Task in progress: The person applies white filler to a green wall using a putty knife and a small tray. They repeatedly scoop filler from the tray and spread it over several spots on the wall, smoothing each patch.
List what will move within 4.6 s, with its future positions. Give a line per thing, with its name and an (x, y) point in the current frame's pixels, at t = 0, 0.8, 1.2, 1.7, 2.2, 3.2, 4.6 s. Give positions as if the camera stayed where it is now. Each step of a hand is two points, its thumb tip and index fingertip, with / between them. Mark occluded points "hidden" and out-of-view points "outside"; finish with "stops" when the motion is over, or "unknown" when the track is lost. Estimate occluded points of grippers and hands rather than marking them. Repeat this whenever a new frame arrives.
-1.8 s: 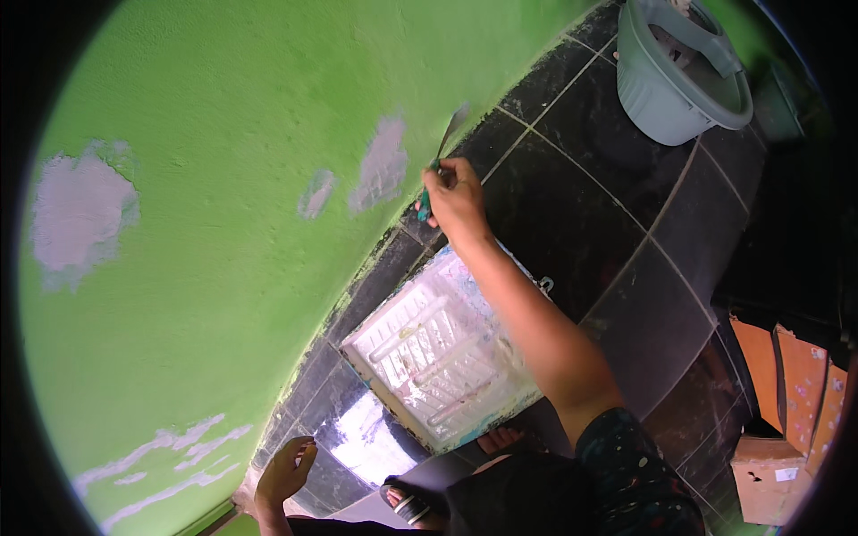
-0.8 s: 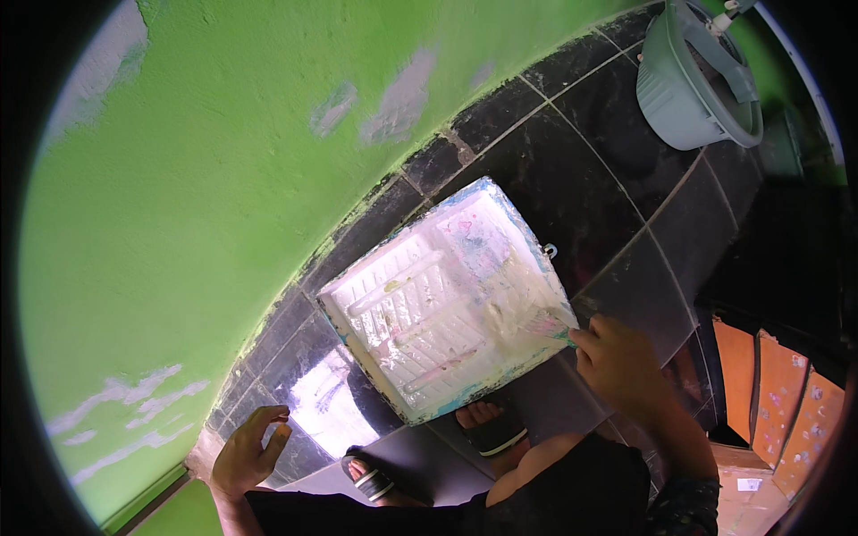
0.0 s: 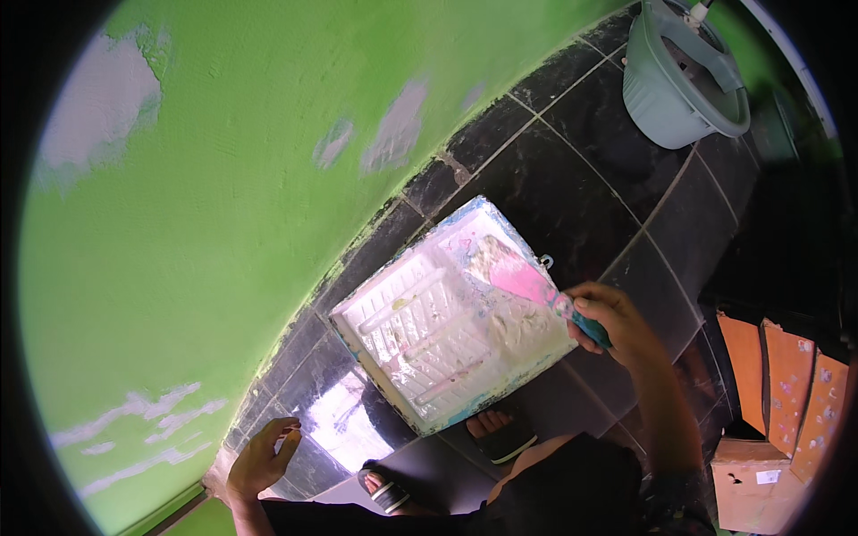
putty knife with teal handle: (552, 299) (505, 156) (482, 114) (421, 77) (404, 72) (384, 104) (333, 17)
right hand: (578, 300)/(561, 301) (529, 174)/(510, 160) (502, 138)/(484, 116) (415, 119)/(426, 90) (377, 112)/(401, 86) (375, 140)/(389, 103) (300, 66)/(338, 17)

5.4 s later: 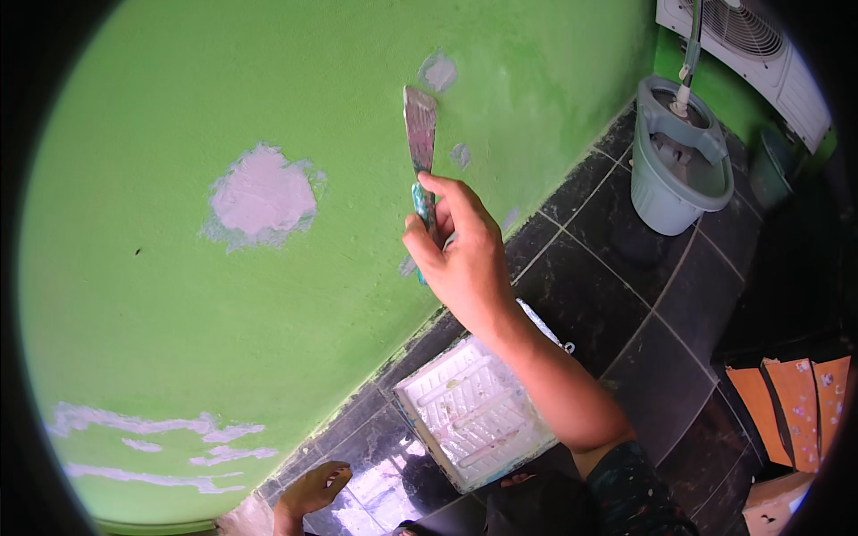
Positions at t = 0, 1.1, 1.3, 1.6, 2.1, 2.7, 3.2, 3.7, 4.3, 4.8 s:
putty knife with teal handle: (422, 180) (452, 141) (439, 205) (445, 166) (434, 193) (455, 141) (418, 174) (430, 203) (452, 256) (587, 398)
right hand: (414, 217)/(429, 179) (439, 190)/(454, 155) (433, 235)/(442, 199) (429, 203)/(445, 171) (427, 220)/(440, 188) (435, 181)/(452, 149) (409, 208)/(426, 172) (421, 232)/(436, 192) (457, 295)/(458, 255) (597, 416)/(587, 403)

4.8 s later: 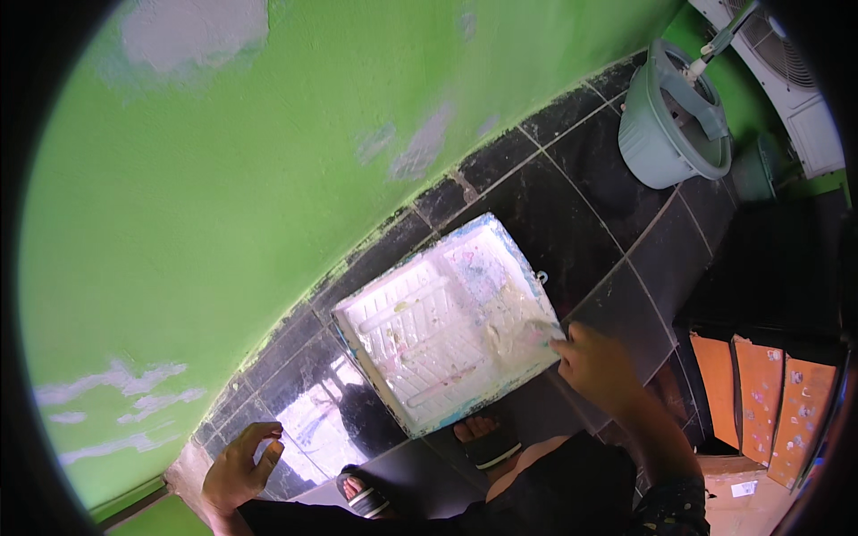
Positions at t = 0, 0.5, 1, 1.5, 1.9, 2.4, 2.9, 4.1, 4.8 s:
putty knife with teal handle: (555, 338) (568, 332) (563, 189) (555, 79) (504, 24) (488, 23) (483, 52) (474, 59) (525, 30)
left hand: (280, 447)/(276, 431) (279, 439)/(274, 425) (279, 438)/(274, 425) (269, 428)/(267, 420) (266, 423)/(265, 415) (269, 423)/(267, 416) (270, 426)/(269, 415) stops
right hand: (565, 359)/(555, 344) (590, 335)/(574, 325) (588, 213)/(566, 197) (563, 95)/(554, 77) (483, 44)/(502, 32) (468, 43)/(490, 29) (465, 64)/(486, 50) (458, 76)/(478, 57) (499, 50)/(519, 38)

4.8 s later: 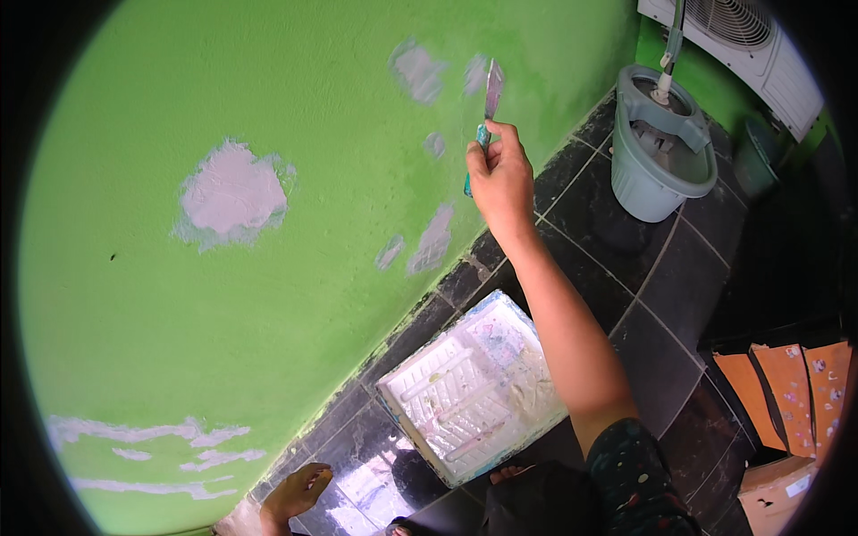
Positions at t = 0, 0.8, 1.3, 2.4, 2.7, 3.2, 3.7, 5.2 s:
putty knife with teal handle: (485, 125) (559, 387) (577, 388) (482, 194) (439, 192) (430, 202) (461, 193) (445, 207)
right hand: (468, 151)/(483, 133) (574, 399)/(565, 387) (591, 399)/(581, 387) (479, 217)/(483, 198) (431, 217)/(445, 193) (418, 223)/(432, 202) (442, 214)/(455, 197) (435, 226)/(448, 207)

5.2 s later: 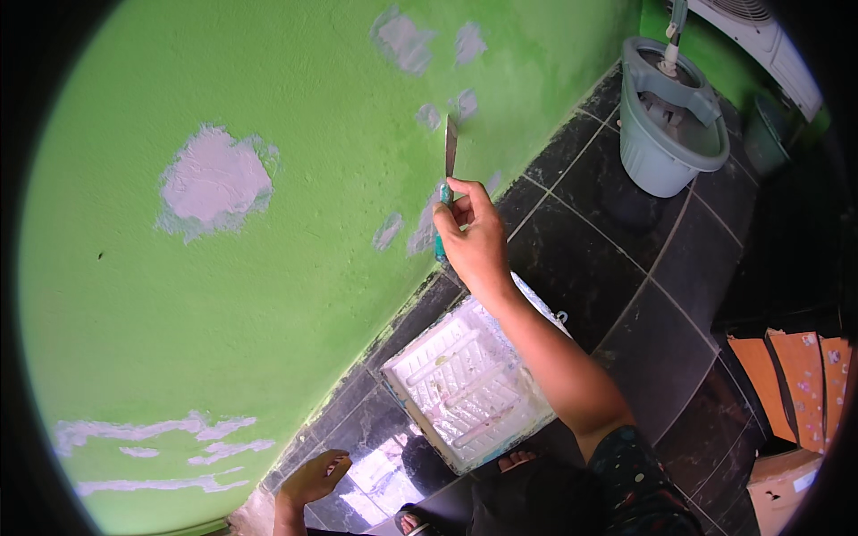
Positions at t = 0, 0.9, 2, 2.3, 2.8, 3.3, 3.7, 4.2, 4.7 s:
putty knife with teal handle: (448, 181) (455, 242) (587, 326) (571, 194) (528, 100) (515, 98) (520, 96) (498, 117) (509, 114)
left hand: (349, 464)/(345, 455) (350, 466)/(346, 456) (333, 461)/(335, 459) (303, 455)/(308, 457) (296, 487)/(305, 490) (294, 478)/(305, 481) (295, 476)/(305, 479) stops
right hand: (438, 201)/(451, 180) (457, 273)/(460, 244) (609, 333)/(592, 325) (588, 210)/(573, 197) (524, 115)/(532, 102) (504, 113)/(515, 102) (509, 110)/(522, 99) (486, 134)/(497, 121) (499, 132)/(511, 116)

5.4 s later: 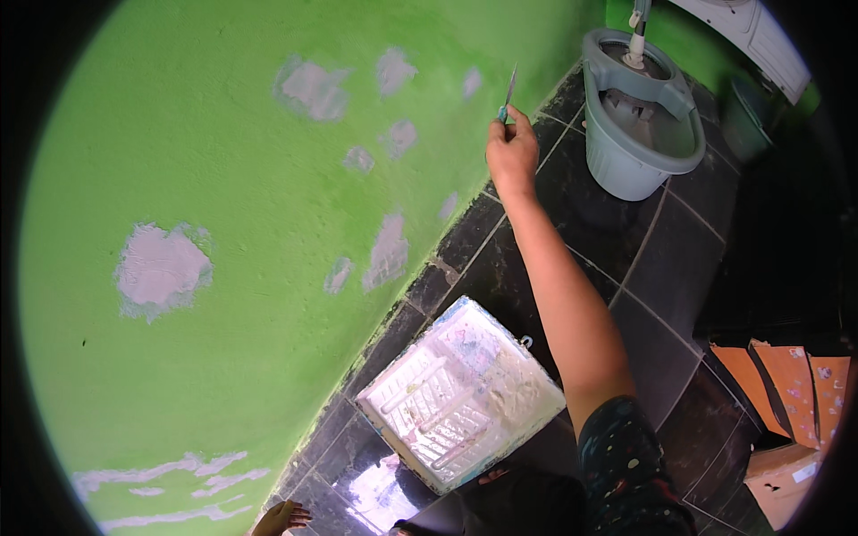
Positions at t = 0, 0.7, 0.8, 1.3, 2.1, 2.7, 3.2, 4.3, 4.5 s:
putty knife with teal handle: (505, 106) (494, 88) (476, 107) (494, 113) (503, 78) (504, 94) (506, 107) (438, 281) (423, 286)
left hand: (288, 503)/(301, 505) (292, 510)/(302, 512) (293, 512)/(302, 514) (290, 508)/(301, 509) (293, 507)/(304, 509) (292, 511)/(301, 511) (292, 510)/(302, 511) (331, 504)/(326, 494) (330, 505)/(327, 494)
right hand: (493, 123)/(506, 111) (480, 102)/(493, 91) (468, 125)/(480, 112) (486, 127)/(498, 111) (495, 91)/(504, 80) (498, 108)/(506, 93) (497, 127)/(506, 112) (435, 294)/(440, 278) (417, 296)/(426, 281)

